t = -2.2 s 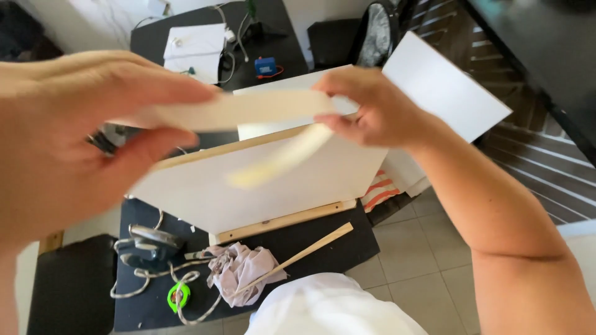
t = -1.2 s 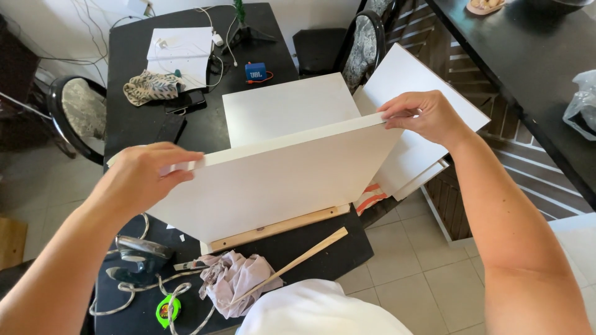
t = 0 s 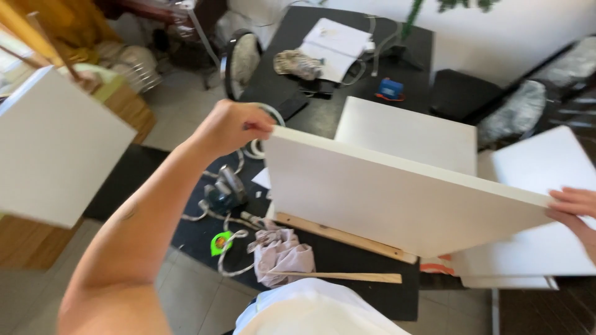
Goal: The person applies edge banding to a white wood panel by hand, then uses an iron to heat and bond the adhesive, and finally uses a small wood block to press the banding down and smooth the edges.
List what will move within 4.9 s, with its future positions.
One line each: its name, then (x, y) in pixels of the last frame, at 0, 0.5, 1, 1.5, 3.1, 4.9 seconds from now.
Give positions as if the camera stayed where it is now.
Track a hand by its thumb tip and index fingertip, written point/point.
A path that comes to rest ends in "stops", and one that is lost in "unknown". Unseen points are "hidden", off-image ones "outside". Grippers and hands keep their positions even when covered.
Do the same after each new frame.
white edge banding strip: (400, 165) (379, 166) (381, 165) (388, 164) (397, 168) (383, 159)
left hand: (267, 134)/(267, 135) (247, 138)/(254, 134) (246, 137)/(253, 134) (261, 152)/(278, 135) (255, 130)/(253, 138) (235, 177)/(247, 189)
right hand: (549, 208)/(549, 203) (509, 201)/(493, 183) (508, 195)/(496, 187) (436, 191)/(442, 173) unknown

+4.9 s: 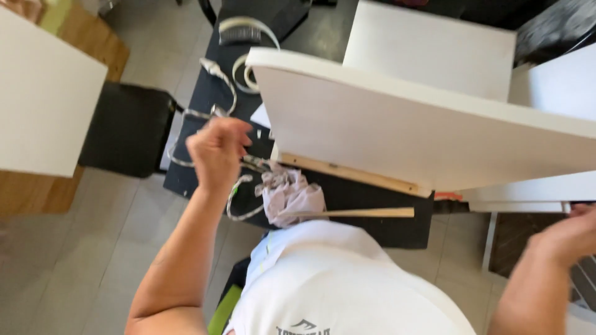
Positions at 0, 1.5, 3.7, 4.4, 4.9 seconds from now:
pale pink cloth: (291, 195) (293, 169) (383, 166) (395, 140) (389, 135)
left hand: (233, 118)/(249, 133) (279, 155)/(286, 153) (160, 133)/(169, 129) (277, 24)/(271, 28) (252, 71)/(256, 54)
right hand: outside/(586, 203) (314, 178)/(316, 171) unknown

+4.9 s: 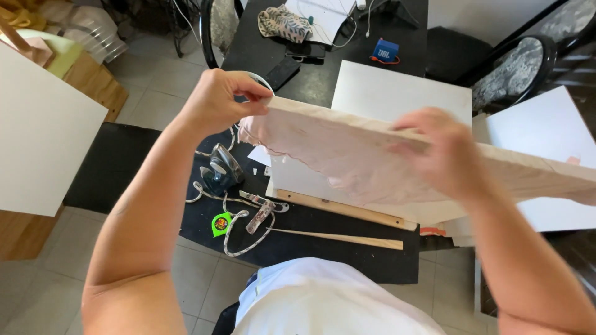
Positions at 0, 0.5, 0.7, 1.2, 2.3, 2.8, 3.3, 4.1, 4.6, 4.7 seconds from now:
pale pink cloth: (382, 163) (341, 157) (329, 149) (334, 150) (401, 179) (399, 178) (398, 172) (417, 170) (399, 161) (401, 162)
black and chrome clothes iron: (222, 170) (222, 170) (222, 170) (221, 154) (287, 104) (284, 94) (296, 108) (361, 113) (284, 97) (296, 101)
left hand: (267, 108)/(272, 95) (193, 133)/(192, 128) (204, 186)/(197, 173) (218, 175)/(211, 168) (280, 87)/(257, 83) (282, 68)/(261, 66) (294, 88)/(275, 83) (363, 91)/(348, 87) (283, 78)/(263, 75) (299, 80)/(282, 76)
right hand: (391, 145)/(398, 128) (314, 120)/(312, 108) (320, 120)/(321, 107) (315, 124)/(314, 110) (356, 136)/(356, 130) (357, 135)/(355, 131) (362, 138)/(361, 131) (403, 145)/(407, 140) stops

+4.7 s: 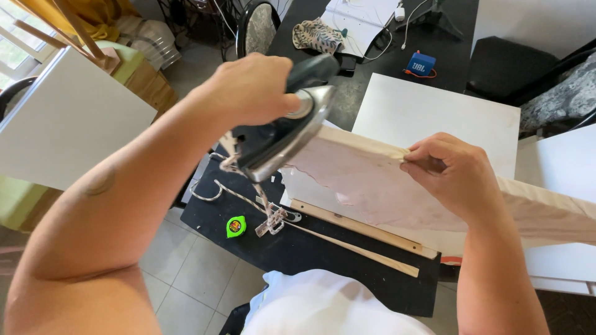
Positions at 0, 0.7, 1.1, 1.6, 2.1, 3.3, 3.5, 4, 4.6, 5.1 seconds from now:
pale pink cloth: (400, 184) (396, 186) (426, 182) (449, 186) (428, 193) (442, 208) (429, 200) (405, 188) (451, 205) (432, 201)
black and chrome clothes iron: (287, 118) (292, 129) (295, 140) (341, 134) (369, 147) (404, 159) (369, 149) (276, 124) (394, 154) (368, 148)
left hand: (293, 98)/(280, 93) (293, 117)/(295, 106) (286, 127)/(290, 127) (350, 129)/(336, 123) (375, 131)/(371, 120) (409, 138)/(406, 133) (370, 133)/(368, 124) (279, 114)/(278, 110) (413, 144)/(398, 128) (373, 134)/(371, 121)
right hand: (404, 167)/(408, 163) (452, 183)/(454, 185) (477, 171)/(477, 168) (474, 183)/(477, 185) (480, 190)/(496, 187) (494, 198)/(509, 192) (497, 197)/(513, 194) (500, 201)/(514, 195) (494, 198)/(514, 201) (495, 202)/(514, 202)

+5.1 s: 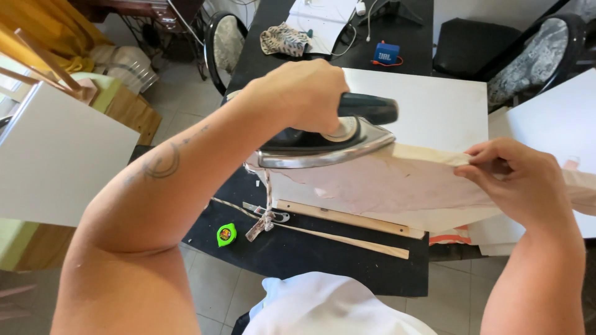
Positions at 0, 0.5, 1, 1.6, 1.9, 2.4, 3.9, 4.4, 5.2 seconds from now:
pale pink cloth: (396, 179) (370, 175) (387, 178) (415, 195) (414, 186) (431, 195) (440, 207) (440, 207) (425, 204)
black and chrome clothes iron: (330, 138) (230, 124) (289, 136) (411, 153) (378, 152) (408, 159) (560, 194) (545, 185) (456, 169)
left hand: (328, 122)/(327, 111) (222, 111)/(236, 98) (291, 122)/(294, 94) (410, 135)/(397, 128) (390, 134)/(369, 129) (427, 148)/(396, 136) (566, 175)/(536, 166) (566, 173)/(523, 163) (464, 158)/(439, 156)
right hand: (460, 172)/(477, 169) (466, 173)/(480, 169) (465, 174)/(480, 171) (531, 188)/(544, 183) (531, 185)/(544, 179) (555, 193)/(575, 188) (515, 227)/(510, 205) (493, 210)/(482, 197) (561, 192)/(561, 186)

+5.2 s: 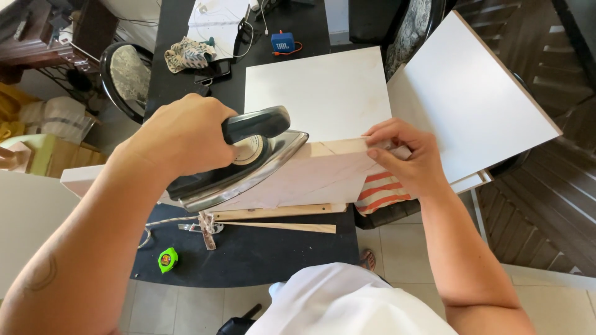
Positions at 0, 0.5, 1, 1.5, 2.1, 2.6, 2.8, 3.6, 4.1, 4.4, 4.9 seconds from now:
black and chrome clothes iron: (240, 160) (290, 159) (371, 151) (371, 152) (259, 153) (324, 151) (358, 149) (265, 153) (245, 157) (320, 150) (386, 156)
left hand: (237, 150)/(224, 152) (270, 137)/(272, 145) (355, 130)/(356, 126) (369, 128)/(371, 128) (247, 133)/(248, 130) (318, 127)/(326, 125) (351, 124)/(358, 126) (258, 132)/(259, 131) (235, 139)/(232, 147) (308, 127)/(303, 132) (381, 134)/(379, 131)
right hand: (369, 150)/(369, 143) (354, 175)/(362, 153) (352, 172)/(358, 155) (358, 167)/(361, 138) (371, 166)/(379, 137) (366, 167)/(375, 129) (364, 166)/(365, 147) (370, 166)/(378, 135) (355, 179)/(368, 154) (352, 184)/(358, 168) (357, 176)/(357, 160)

